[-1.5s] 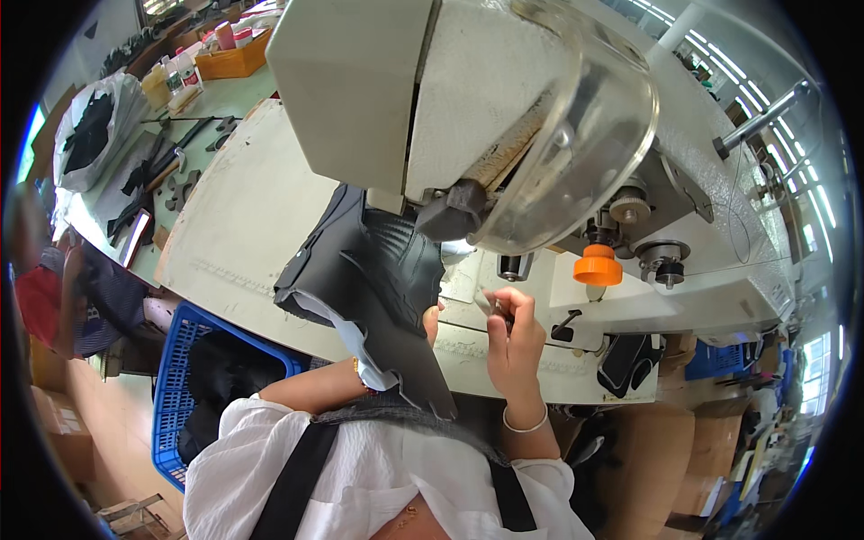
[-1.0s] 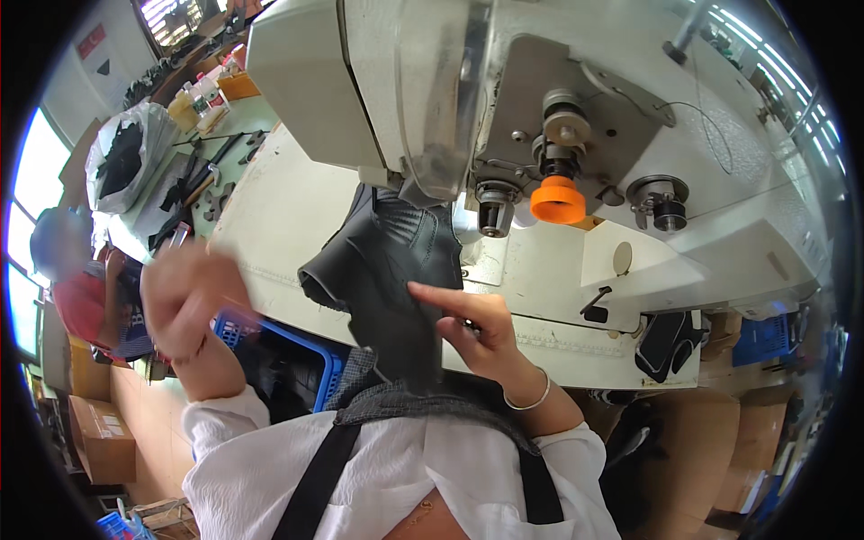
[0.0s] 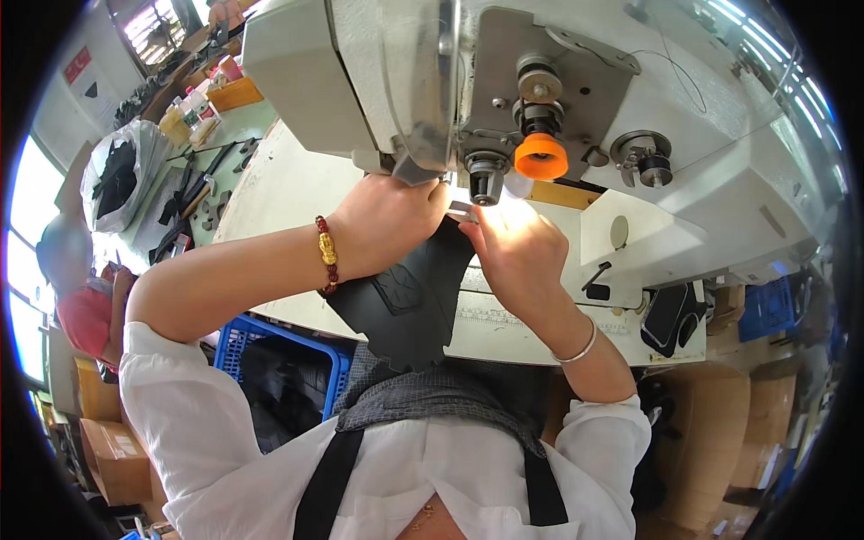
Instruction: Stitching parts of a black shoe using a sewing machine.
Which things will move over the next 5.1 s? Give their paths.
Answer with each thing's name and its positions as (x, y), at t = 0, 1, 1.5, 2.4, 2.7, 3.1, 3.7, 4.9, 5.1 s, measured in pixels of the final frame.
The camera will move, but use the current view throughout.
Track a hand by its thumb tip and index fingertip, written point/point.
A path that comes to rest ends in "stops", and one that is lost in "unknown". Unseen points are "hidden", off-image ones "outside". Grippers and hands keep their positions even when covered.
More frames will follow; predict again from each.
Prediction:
black leather boot upper: (405, 290) (402, 287) (404, 287) (405, 287) (383, 262) (385, 256) (376, 247) stops
metal thread snips: (462, 211) (456, 203) (452, 201) (450, 217) (552, 300) (603, 310) stops
left hand: (417, 212)/(420, 203) (411, 241)/(424, 194) (414, 243)/(433, 194) (409, 245)/(428, 205) (279, 444)/(316, 410) (298, 296)/(384, 284) (290, 252)/(338, 244) (332, 276)/(343, 241) (331, 270)/(344, 234)
right hand: (469, 229)/(481, 214) (473, 227)/(486, 211) (463, 221)/(474, 200) (458, 230)/(471, 213) (552, 306)/(562, 302) (560, 300)/(567, 288) (452, 248)/(454, 210) (462, 244)/(456, 216) (464, 245)/(459, 222)

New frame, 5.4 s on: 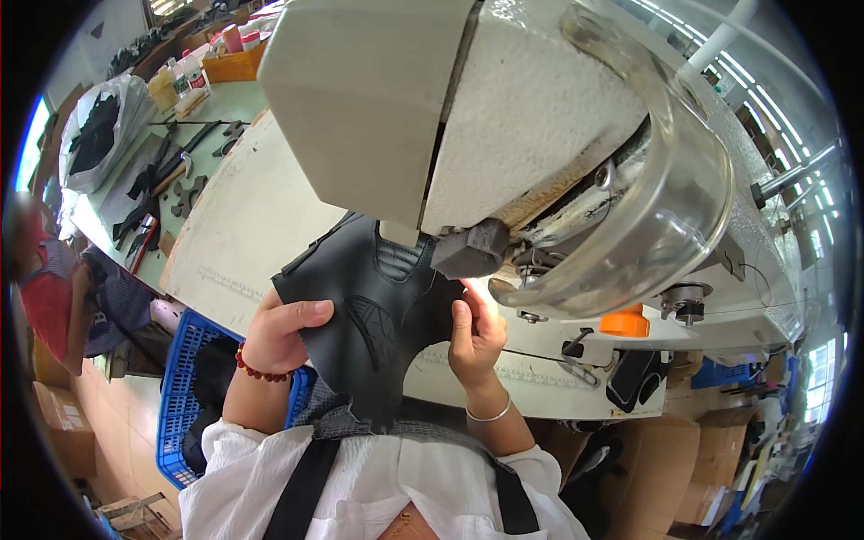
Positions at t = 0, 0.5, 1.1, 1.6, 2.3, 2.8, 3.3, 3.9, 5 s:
black leather boot upper: (371, 302) (369, 298) (370, 298) (371, 295) (372, 286) (374, 277) (375, 268) (369, 267) (357, 243)
left hand: (320, 313)/(339, 267) (315, 296)/(335, 255) (321, 300)/(342, 255) (321, 297)/(344, 253) (318, 279)/(344, 238) (317, 248)/(345, 221) (314, 212)/(351, 189) (309, 181)/(344, 163) (335, 121)/(367, 127)
right hand: (458, 300)/(460, 277) (455, 301)/(461, 276) (455, 302)/(462, 276) (454, 303)/(465, 278) (450, 307)/(455, 281) (449, 304)/(457, 274) (440, 305)/(448, 275) (438, 298)/(429, 281) (425, 280)/(417, 260)

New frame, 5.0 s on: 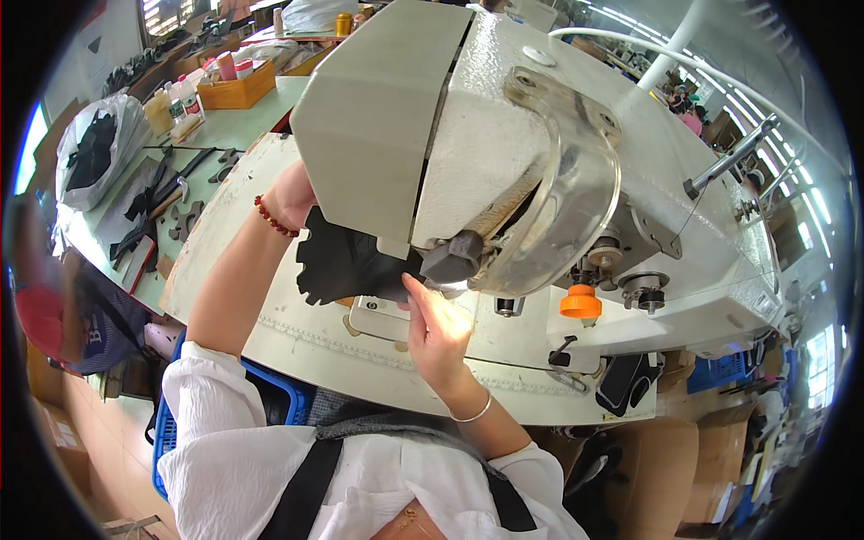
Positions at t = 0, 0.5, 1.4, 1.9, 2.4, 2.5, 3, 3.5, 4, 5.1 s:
black leather boot upper: (354, 263) (359, 263) (249, 310) (267, 306) (259, 289) (255, 291) (251, 298) (256, 303) (260, 304) (323, 292)
metal thread snips: (568, 382) (568, 382) (568, 382) (568, 382) (561, 371) (527, 362) (291, 333) (265, 332) (277, 329) (577, 385)
left hand: (331, 153)/(360, 158) (341, 164)/(367, 166) (200, 373)/(210, 340) (200, 362)/(226, 344) (185, 395)/(206, 369) (181, 393)/(201, 366) (177, 359)/(204, 330) (174, 352)/(198, 318) (179, 373)/(198, 340) (244, 375)/(247, 337)
right hand: (416, 297)/(408, 279) (422, 298)/(415, 282) (368, 336)/(367, 319) (463, 379)/(467, 376) (570, 380)/(569, 376) (544, 378)/(544, 374) (329, 342)/(326, 327) (300, 336)/(297, 327) (311, 334)/(308, 328) (479, 360)/(482, 338)

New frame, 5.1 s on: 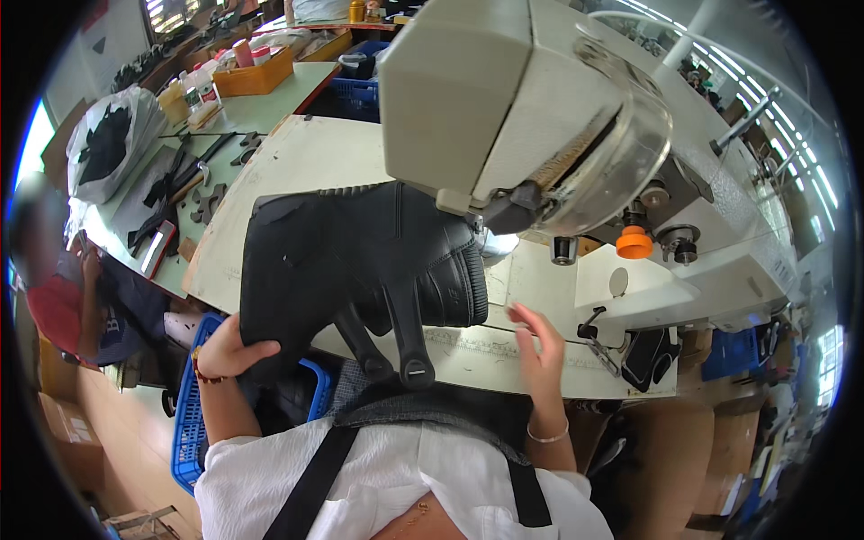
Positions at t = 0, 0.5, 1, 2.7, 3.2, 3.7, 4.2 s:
black leather boot upper: (358, 263) (361, 250) (377, 249) (380, 244) (376, 238) (372, 246) (361, 235)
left hand: (275, 351)/(278, 311) (254, 310)/(247, 279) (274, 298)/(264, 275) (281, 265)/(264, 239) (288, 260)/(275, 238) (283, 277)/(265, 239) (467, 349)/(472, 290)
right hand: (515, 328)/(516, 307) (451, 261)/(441, 256) (465, 291)/(456, 286) (459, 290)/(454, 283) (462, 280)/(456, 291) (453, 300)/(454, 312) (451, 308)/(439, 305)

